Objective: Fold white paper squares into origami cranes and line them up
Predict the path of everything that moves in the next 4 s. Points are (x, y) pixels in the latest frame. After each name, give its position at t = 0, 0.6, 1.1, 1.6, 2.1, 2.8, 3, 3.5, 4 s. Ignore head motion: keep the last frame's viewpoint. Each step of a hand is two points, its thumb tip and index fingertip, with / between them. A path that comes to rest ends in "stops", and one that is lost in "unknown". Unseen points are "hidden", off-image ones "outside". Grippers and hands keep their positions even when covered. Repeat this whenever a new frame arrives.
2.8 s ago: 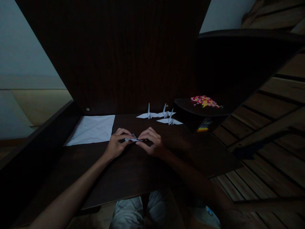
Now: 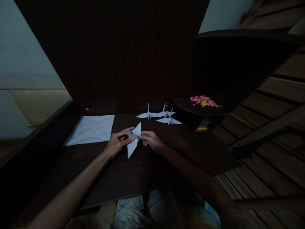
left hand: (135, 139)/(135, 134) (135, 142)/(133, 134) (136, 141)/(134, 134) (137, 142)/(134, 134) (137, 141)/(136, 144) stops
right hand: (138, 136)/(138, 138) (142, 129)/(142, 136) (142, 129)/(141, 135) (139, 135)/(140, 138) (139, 136)/(141, 139) (138, 137)/(140, 139) (139, 137)/(141, 139) (139, 136)/(141, 138) (140, 135)/(140, 136)

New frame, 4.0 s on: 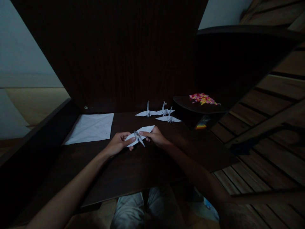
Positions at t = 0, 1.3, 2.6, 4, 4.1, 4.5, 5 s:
white origami crane: (138, 136) (138, 135) (138, 134) (132, 130) (133, 130) (136, 130) (152, 121)
left hand: (138, 140)/(137, 142) (136, 138)/(134, 141) (137, 139)/(134, 141) (133, 133)/(132, 133) (134, 133)/(133, 134) (129, 127)/(131, 133) (129, 128)/(130, 133)
right hand: (140, 133)/(140, 134) (142, 130)/(143, 131) (143, 129)/(144, 130) (142, 130)/(143, 133) (140, 132)/(142, 134) (143, 130)/(144, 135) (157, 120)/(157, 124)

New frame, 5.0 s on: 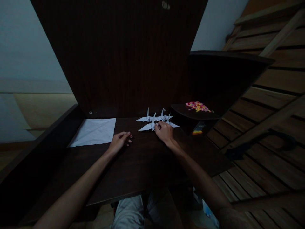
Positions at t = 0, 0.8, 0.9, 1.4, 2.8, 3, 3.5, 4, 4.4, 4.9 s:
creased white paper square: (95, 132) (95, 132) (95, 132) (95, 132) (95, 132) (95, 132) (95, 132) (94, 132) (105, 132) (123, 136)
left hand: (131, 132)/(131, 137) (132, 135)/(132, 137) (132, 135)/(132, 138) (132, 134)/(132, 137) (119, 132)/(118, 131) (114, 131)/(109, 128) (115, 134)/(105, 136) (111, 132)/(107, 135) (123, 134)/(120, 137) (139, 143)/(136, 145)
right hand: (156, 125)/(157, 129) (154, 124)/(154, 125) (153, 124)/(153, 125) (150, 128)/(154, 128) (150, 126)/(154, 126) (151, 131)/(155, 132) (141, 135)/(145, 139) (138, 136)/(142, 142) (136, 133)/(132, 135) (136, 135)/(135, 133)

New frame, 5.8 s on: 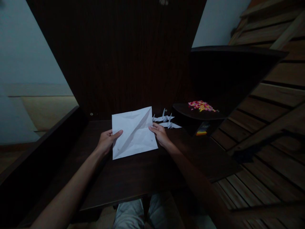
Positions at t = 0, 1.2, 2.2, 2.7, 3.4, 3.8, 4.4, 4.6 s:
creased white paper square: (134, 132) (133, 132) (134, 127) (122, 118) (133, 130) (136, 134) (136, 127) (140, 136)
left hand: (123, 132)/(122, 130) (123, 131)/(120, 129) (128, 143)/(134, 130) (115, 127)/(114, 125) (123, 142)/(123, 136) (121, 142)/(121, 140) (118, 135)/(118, 132) (115, 136)/(117, 134)
right hand: (149, 128)/(148, 126) (148, 130)/(146, 127) (147, 129)/(146, 126) (147, 128)/(150, 120) (147, 132)/(147, 132) (152, 127)/(150, 125) (156, 125)/(156, 124) (160, 124)/(159, 124)

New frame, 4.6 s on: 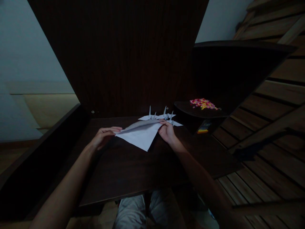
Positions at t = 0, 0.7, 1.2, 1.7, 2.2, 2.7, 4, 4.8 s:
creased white paper square: (141, 134) (139, 146) (137, 155) (134, 140) (133, 134) (134, 141) (138, 138) (139, 133)
left hand: (116, 133)/(118, 132) (127, 150)/(132, 143) (137, 148)/(138, 149) (134, 138)/(133, 137) (131, 134)/(131, 131) (125, 134)/(129, 134) (137, 143)/(136, 131) (133, 135)/(127, 123)
right hand: (161, 122)/(160, 122) (149, 128)/(149, 125) (142, 133)/(142, 134) (144, 134)/(143, 130) (145, 131)/(146, 130) (149, 129)/(147, 129) (150, 126)/(147, 118) (143, 133)/(144, 132)

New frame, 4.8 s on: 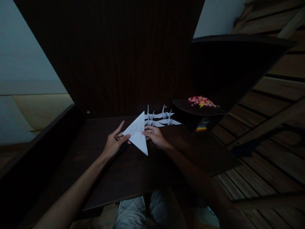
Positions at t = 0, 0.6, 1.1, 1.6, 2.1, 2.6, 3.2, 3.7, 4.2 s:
creased white paper square: (137, 133) (140, 136) (143, 139) (134, 130) (132, 135) (134, 136) (136, 135) (137, 135) (139, 135)
left hand: (131, 136)/(125, 123) (133, 140)/(135, 142) (127, 139)/(134, 136) (129, 134)/(125, 126) (136, 141)/(136, 142) (138, 141)/(139, 141) (137, 137)/(135, 133) (137, 141)/(135, 131) (138, 144)/(134, 129)
right hand: (141, 133)/(142, 131) (143, 134)/(142, 131) (147, 131)/(143, 133) (142, 133)/(142, 127) (140, 133)/(140, 127) (143, 128)/(138, 134) (146, 126)/(142, 134) (144, 127)/(140, 132) (148, 124)/(145, 129)

